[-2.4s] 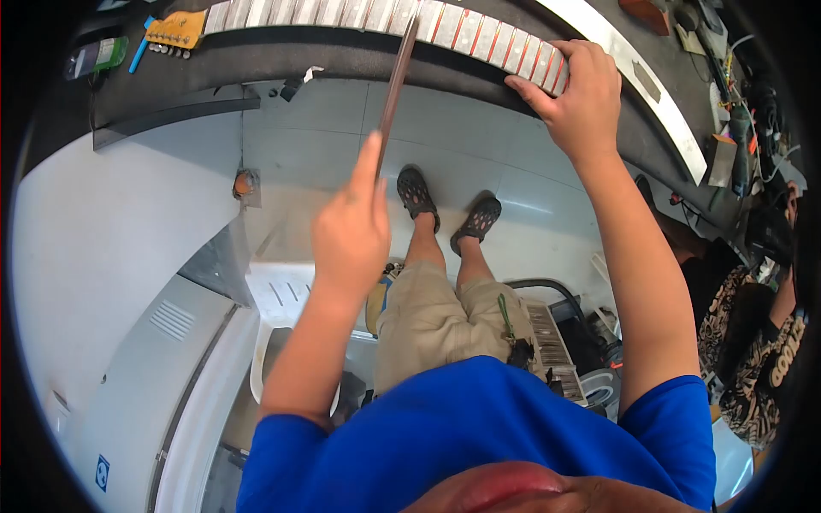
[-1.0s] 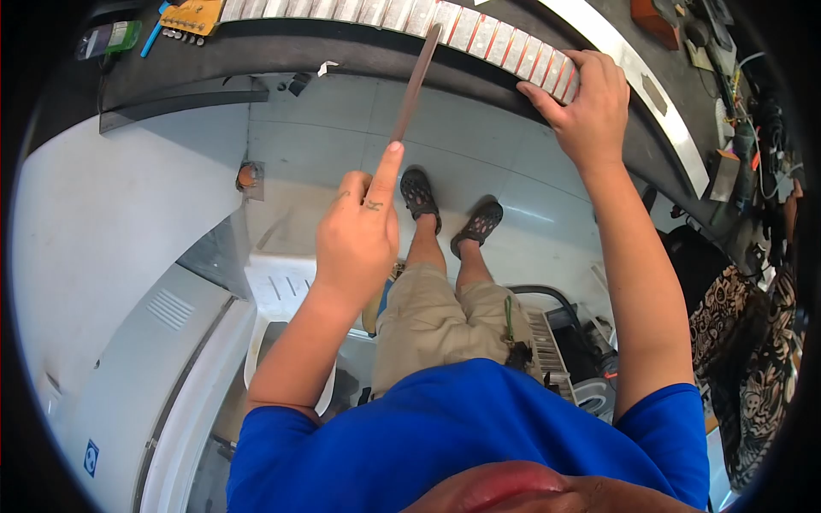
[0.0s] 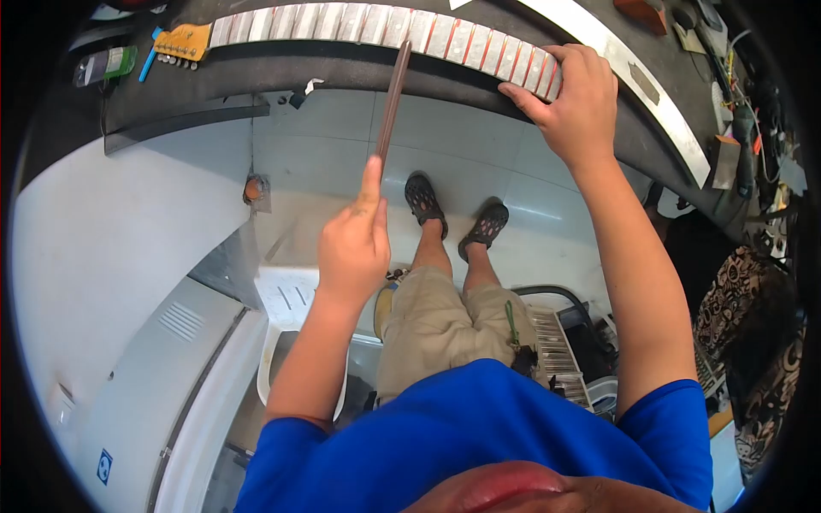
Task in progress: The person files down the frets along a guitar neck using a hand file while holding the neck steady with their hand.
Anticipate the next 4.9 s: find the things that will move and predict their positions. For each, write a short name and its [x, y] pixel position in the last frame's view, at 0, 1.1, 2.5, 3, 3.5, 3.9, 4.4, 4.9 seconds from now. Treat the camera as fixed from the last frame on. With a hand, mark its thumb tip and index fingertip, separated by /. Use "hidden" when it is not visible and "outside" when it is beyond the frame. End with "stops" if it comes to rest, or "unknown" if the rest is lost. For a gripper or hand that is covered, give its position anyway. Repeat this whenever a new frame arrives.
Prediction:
long metal hand file: [390, 115] [426, 48] [436, 30] [452, 9] [436, 28] [442, 20] [406, 90] [405, 100]
left hand: [385, 187]/[378, 137] [407, 137]/[409, 81] [411, 106]/[423, 55] [438, 54]/[440, 15] [413, 88]/[419, 44] [422, 78]/[428, 36] [392, 164]/[397, 114] [394, 167]/[394, 119]

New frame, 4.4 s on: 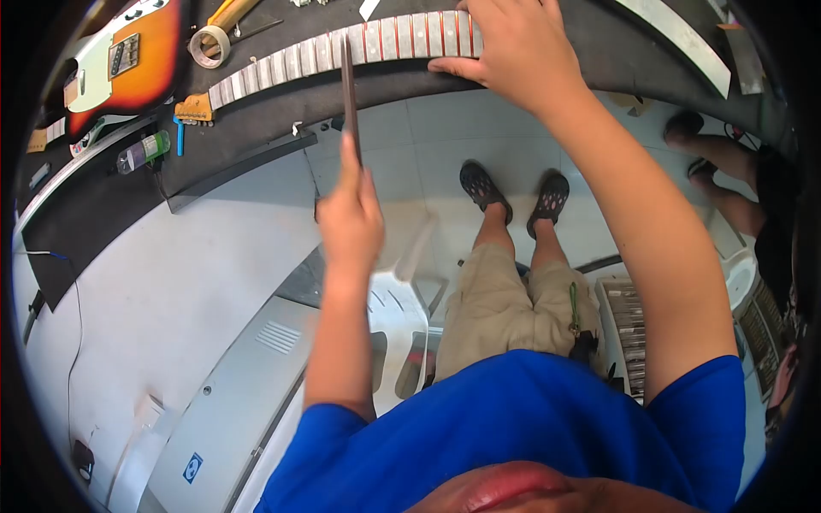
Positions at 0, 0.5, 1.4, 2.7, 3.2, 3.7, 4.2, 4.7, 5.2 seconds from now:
long metal hand file: [351, 109] [359, 116] [349, 77] [337, 136] [332, 26] [351, 67] [355, 113] [348, 99] [344, 54]
left hand: [367, 173]/[348, 133] [373, 174]/[353, 136] [365, 144]/[348, 106] [348, 218]/[336, 179] [345, 82]/[333, 42] [367, 140]/[349, 102] [366, 178]/[343, 138] [364, 182]/[348, 144] [359, 125]/[344, 88]
right hand: [445, 64]/[467, 4] [446, 65]/[467, 14] [443, 71]/[460, 18] [438, 61]/[454, 3] [402, 60]/[425, 11] [406, 57]/[425, 9] [409, 58]/[429, 9] [404, 58]/[427, 11] [400, 59]/[423, 9]

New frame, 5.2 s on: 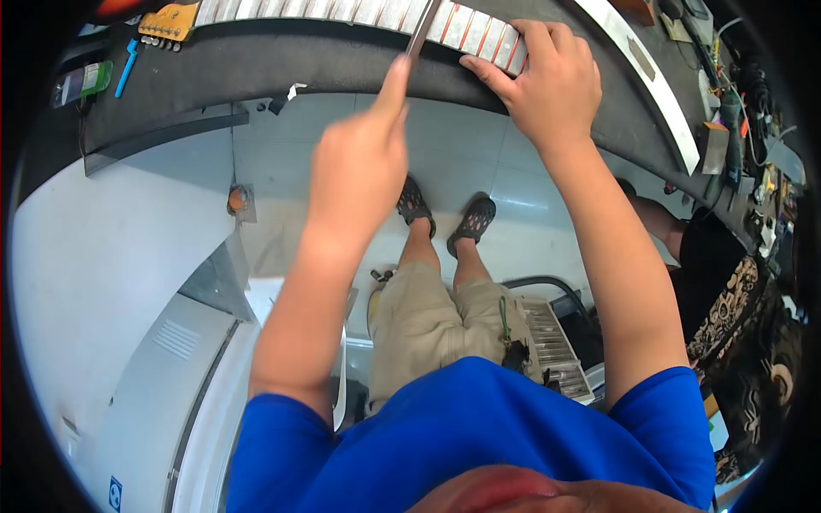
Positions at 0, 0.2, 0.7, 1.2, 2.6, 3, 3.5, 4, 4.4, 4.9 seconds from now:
long metal hand file: [422, 32] [456, 29] [394, 103] [413, 67] [421, 26] [408, 61] [393, 101] [411, 67] [405, 128] [413, 61]
left hand: [400, 116]/[402, 67] [437, 102]/[438, 60] [382, 187]/[377, 138] [393, 159]/[395, 109] [412, 84]/[411, 33] [413, 81]/[420, 25] [371, 201]/[371, 155] [396, 160]/[393, 107] [387, 230]/[381, 185] [403, 125]/[405, 79]
right hand: [466, 64]/[515, 31] [491, 60]/[536, 31] [463, 62]/[511, 26] [467, 63]/[516, 30] [462, 66]/[510, 33] [468, 70]/[513, 42] [462, 66]/[510, 31] [465, 65]/[514, 31] [469, 66]/[516, 36] [473, 68]/[519, 43]

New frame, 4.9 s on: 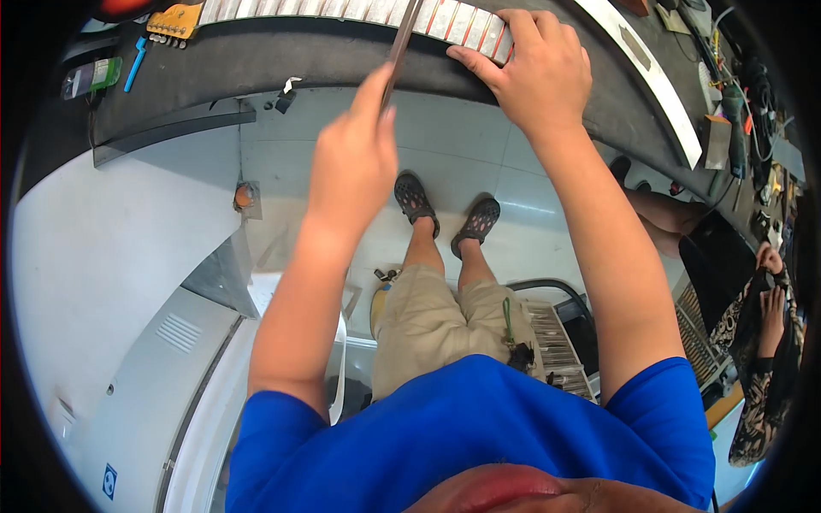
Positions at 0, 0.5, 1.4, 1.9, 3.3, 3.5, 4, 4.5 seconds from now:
long metal hand file: [399, 49] [363, 190] [423, 102] [418, 106] [444, 29] [429, 54] [413, 110] [425, 77]
left hand: [390, 110]/[391, 66] [364, 263]/[353, 226] [409, 193]/[410, 141] [413, 190]/[411, 148] [420, 93]/[430, 39] [409, 139]/[414, 82] [402, 178]/[407, 125] [409, 154]/[417, 106]
right hand: [459, 54]/[505, 29] [462, 57]/[505, 21] [466, 56]/[505, 24] [475, 47]/[512, 15] [470, 58]/outside [468, 48]/outside [477, 55]/outside [476, 58]/outside

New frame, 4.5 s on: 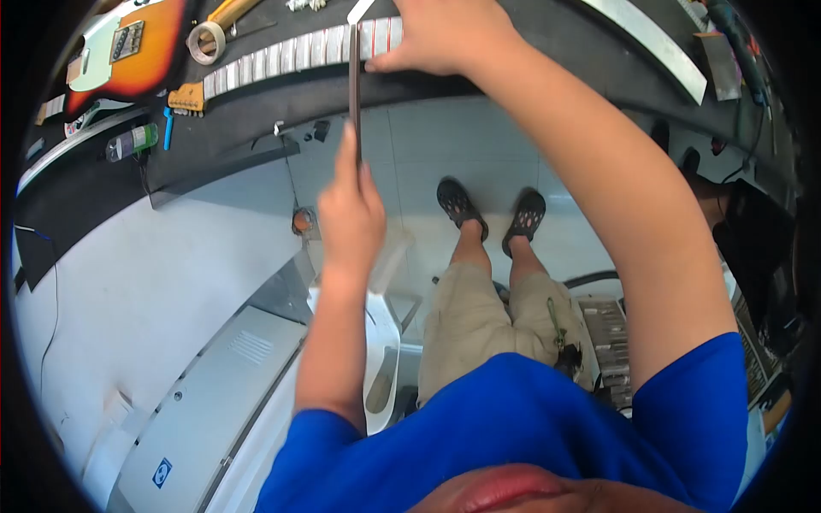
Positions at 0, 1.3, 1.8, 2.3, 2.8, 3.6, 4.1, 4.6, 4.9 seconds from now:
long metal hand file: [355, 96] [357, 64] [356, 38] [353, 44] [352, 66] [354, 47] [354, 86] [355, 120] [347, 34]
left hand: [364, 163]/[354, 123] [360, 126]/[351, 89] [356, 72]/[349, 41] [358, 56]/[352, 31] [356, 115]/[344, 77] [356, 80]/[347, 47] [356, 144]/[346, 106] [355, 188]/[348, 155] [351, 74]/[342, 43]

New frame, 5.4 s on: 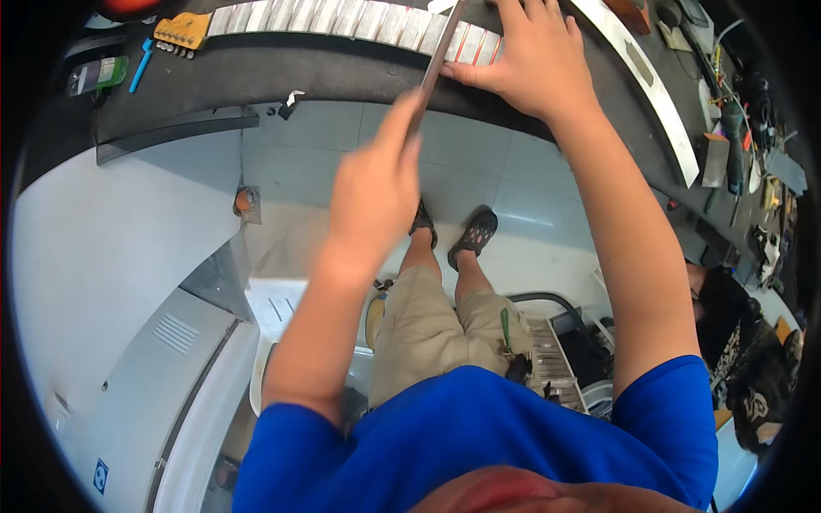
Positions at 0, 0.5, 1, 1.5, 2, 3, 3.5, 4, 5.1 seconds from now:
long metal hand file: [434, 71] [415, 123] [423, 94] [442, 45] [445, 40] [441, 40] [435, 66] [420, 110] [406, 110]
left hand: [409, 150]/[412, 103] [401, 186]/[401, 142] [403, 173]/[406, 131] [427, 87]/[436, 42] [443, 61]/[449, 22] [429, 77]/[429, 42] [420, 125]/[420, 88] [407, 171]/[404, 137] [383, 192]/[383, 153]
right hand: [458, 62]/outside [459, 58]/outside [461, 68]/outside [458, 62]/outside [456, 75]/[510, 3] [456, 63]/[498, 20] stops

